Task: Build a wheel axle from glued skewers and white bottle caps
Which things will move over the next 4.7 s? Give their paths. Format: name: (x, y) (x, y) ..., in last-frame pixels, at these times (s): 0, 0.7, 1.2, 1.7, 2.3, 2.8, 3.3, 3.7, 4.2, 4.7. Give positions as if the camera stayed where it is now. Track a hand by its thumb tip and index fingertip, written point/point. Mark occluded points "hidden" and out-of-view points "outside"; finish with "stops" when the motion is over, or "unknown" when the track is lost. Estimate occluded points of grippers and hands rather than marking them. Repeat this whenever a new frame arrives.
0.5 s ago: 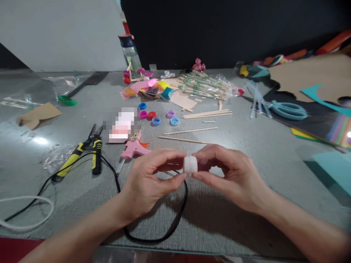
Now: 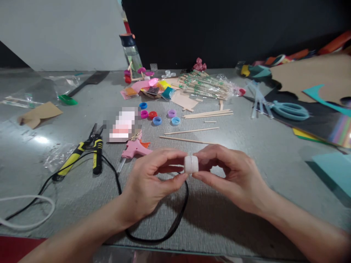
white bottle-cap wheel: (191, 164) (191, 165) (191, 165) (190, 164) (190, 163) (190, 163) (190, 162) (190, 162) (193, 172) (192, 167)
left hand: (189, 174)/(190, 159) (189, 175)/(190, 160) (187, 175)/(190, 159) (188, 174)/(191, 160) (190, 173)/(190, 159) (190, 173)/(188, 158) (189, 172)/(190, 160) (191, 172)/(191, 159) (190, 169)/(196, 171) (191, 176)/(188, 165)
right hand: (195, 174)/(196, 168) (195, 175)/(195, 170) (194, 175)/(195, 169) (193, 173)/(193, 168) (193, 172)/(193, 168) (193, 172)/(192, 167) (193, 172)/(193, 168) (193, 171)/(193, 165) (199, 174)/(185, 162) (194, 177)/(193, 163)

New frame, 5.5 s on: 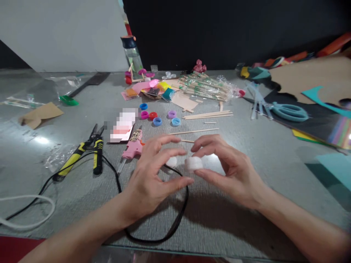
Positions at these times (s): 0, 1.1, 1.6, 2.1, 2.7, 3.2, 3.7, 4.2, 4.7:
white bottle-cap wheel: (194, 164) (226, 143) hidden hidden (226, 144) (232, 144) (229, 147) (234, 136) (237, 131)
white bottle-cap wheel: (172, 161) (173, 153) (195, 169) (196, 170) (176, 155) (179, 150) (178, 148) (175, 143) (171, 141)
left hand: (187, 173)/(185, 156) (176, 157)/(174, 150) (192, 176)/(188, 158) (192, 175)/(193, 168) (175, 158)/(177, 154) (179, 151)/(177, 151) (180, 150)/(177, 152) (175, 145)/(174, 141) (172, 145)/(172, 136)
right hand: (197, 168)/(197, 161) (220, 142)/(219, 135) (197, 176)/(190, 166) (196, 177)/(196, 170) (225, 143)/(228, 137) (226, 148)/(225, 144) (221, 148)/(233, 149) (230, 133)/(238, 140) (207, 146)/(207, 141)

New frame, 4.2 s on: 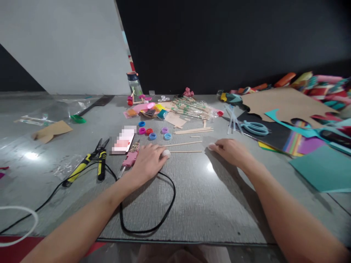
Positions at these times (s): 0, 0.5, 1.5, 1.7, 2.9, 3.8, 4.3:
white bottle-cap wheel: (167, 153) (163, 152) (159, 153) stops
bunch of wooden skewers: (183, 147) (183, 147) (182, 135) (183, 134) (176, 151) (183, 146) (188, 141)
left hand: (167, 155)/(166, 152) (164, 155)/(165, 148) (180, 145)/(181, 139) (181, 146)/(182, 140) (181, 145)/(181, 156) (182, 153)/(180, 160) (186, 166)/(185, 177)
right hand: (211, 145)/(218, 151) (193, 156)/(193, 152) (189, 135)/(189, 131) (189, 135)/(188, 131) (177, 157)/(179, 169) (175, 162)/(176, 168) (180, 154)/(185, 164)

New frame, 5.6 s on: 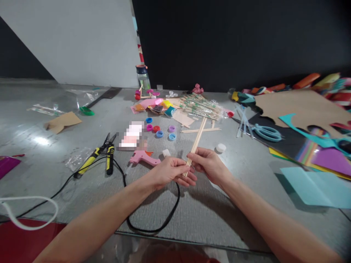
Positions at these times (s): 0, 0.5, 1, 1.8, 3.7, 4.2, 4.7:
bunch of wooden skewers: (196, 146) (196, 145) (196, 145) (195, 147) (42, 154) (35, 152) (123, 144)
yellow and black snips: (104, 150) (104, 150) (104, 150) (104, 150) (101, 154) (94, 134) (178, 113)
left hand: (198, 168)/(194, 174) (198, 166)/(196, 173) (197, 166)/(197, 172) (198, 165)/(197, 170) (61, 171)/(74, 171) (59, 172)/(72, 171) (126, 167)/(136, 171)
right hand: (188, 153)/(193, 161) (189, 152)/(195, 160) (189, 152)/(195, 161) (189, 152)/(195, 161) (101, 165)/(107, 159) (98, 148)/(105, 140) (176, 123)/(174, 127)

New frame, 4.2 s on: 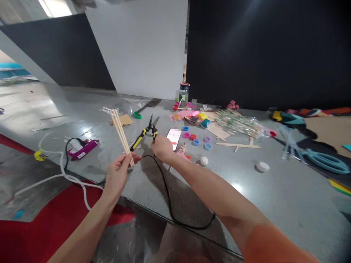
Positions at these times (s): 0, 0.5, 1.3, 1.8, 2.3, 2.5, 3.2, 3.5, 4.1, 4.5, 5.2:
bunch of wooden skewers: (123, 137) (182, 141) (234, 151) (233, 149) (238, 152) (238, 150) (243, 156) (239, 157) stops
yellow and black snips: (149, 131) (228, 123) (277, 171) (270, 170) (265, 181) (268, 184) (251, 185) (251, 183) (254, 175) (252, 181) (256, 178)
left hand: (134, 154)/(136, 155) (185, 159)/(187, 165) (239, 167)/(236, 175) (236, 166)/(235, 173) (246, 174)/(247, 183) (244, 171)/(244, 179) (241, 178)/(240, 182) (239, 177)/(237, 182) (238, 173)/(237, 179) (239, 177)/(237, 184) (241, 176)/(238, 183)
right hand: (151, 143)/(155, 137) (227, 131)/(222, 135) (312, 194)/(258, 179) (302, 192)/(252, 185) (263, 189)/(251, 187) (270, 190)/(254, 189) (253, 215)/(244, 183) (255, 206)/(243, 172) (263, 195)/(239, 174) (256, 202)/(237, 174) (261, 199)/(235, 177)

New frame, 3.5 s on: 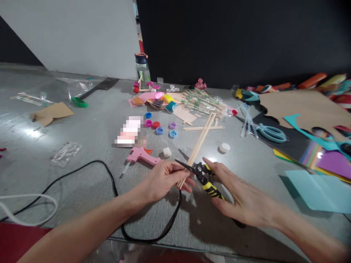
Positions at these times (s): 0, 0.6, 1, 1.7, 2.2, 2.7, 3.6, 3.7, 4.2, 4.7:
bunch of wooden skewers: (197, 149) (195, 148) (196, 151) (196, 151) (197, 153) (205, 158) (207, 158) (206, 157) (199, 159) (197, 164)
yellow and black snips: (207, 180) (209, 174) (209, 179) (211, 178) (211, 180) (212, 184) (213, 184) (213, 184) (211, 181) (211, 184)
left hand: (196, 175)/(195, 179) (195, 171)/(196, 175) (196, 175)/(195, 182) (198, 174)/(196, 180) (198, 177)/(195, 185) (201, 186)/(198, 193) (200, 184)/(198, 192) (200, 183)/(198, 191) (200, 180)/(197, 189) (199, 184)/(196, 193)
right hand: (213, 200)/(205, 162) (220, 190)/(200, 166) (215, 195)/(199, 166) (218, 194)/(195, 171) (217, 194)/(206, 184) (216, 196)/(204, 184) (222, 198)/(210, 180) (221, 198)/(211, 181) (220, 194)/(212, 181) (219, 196)/(213, 185)

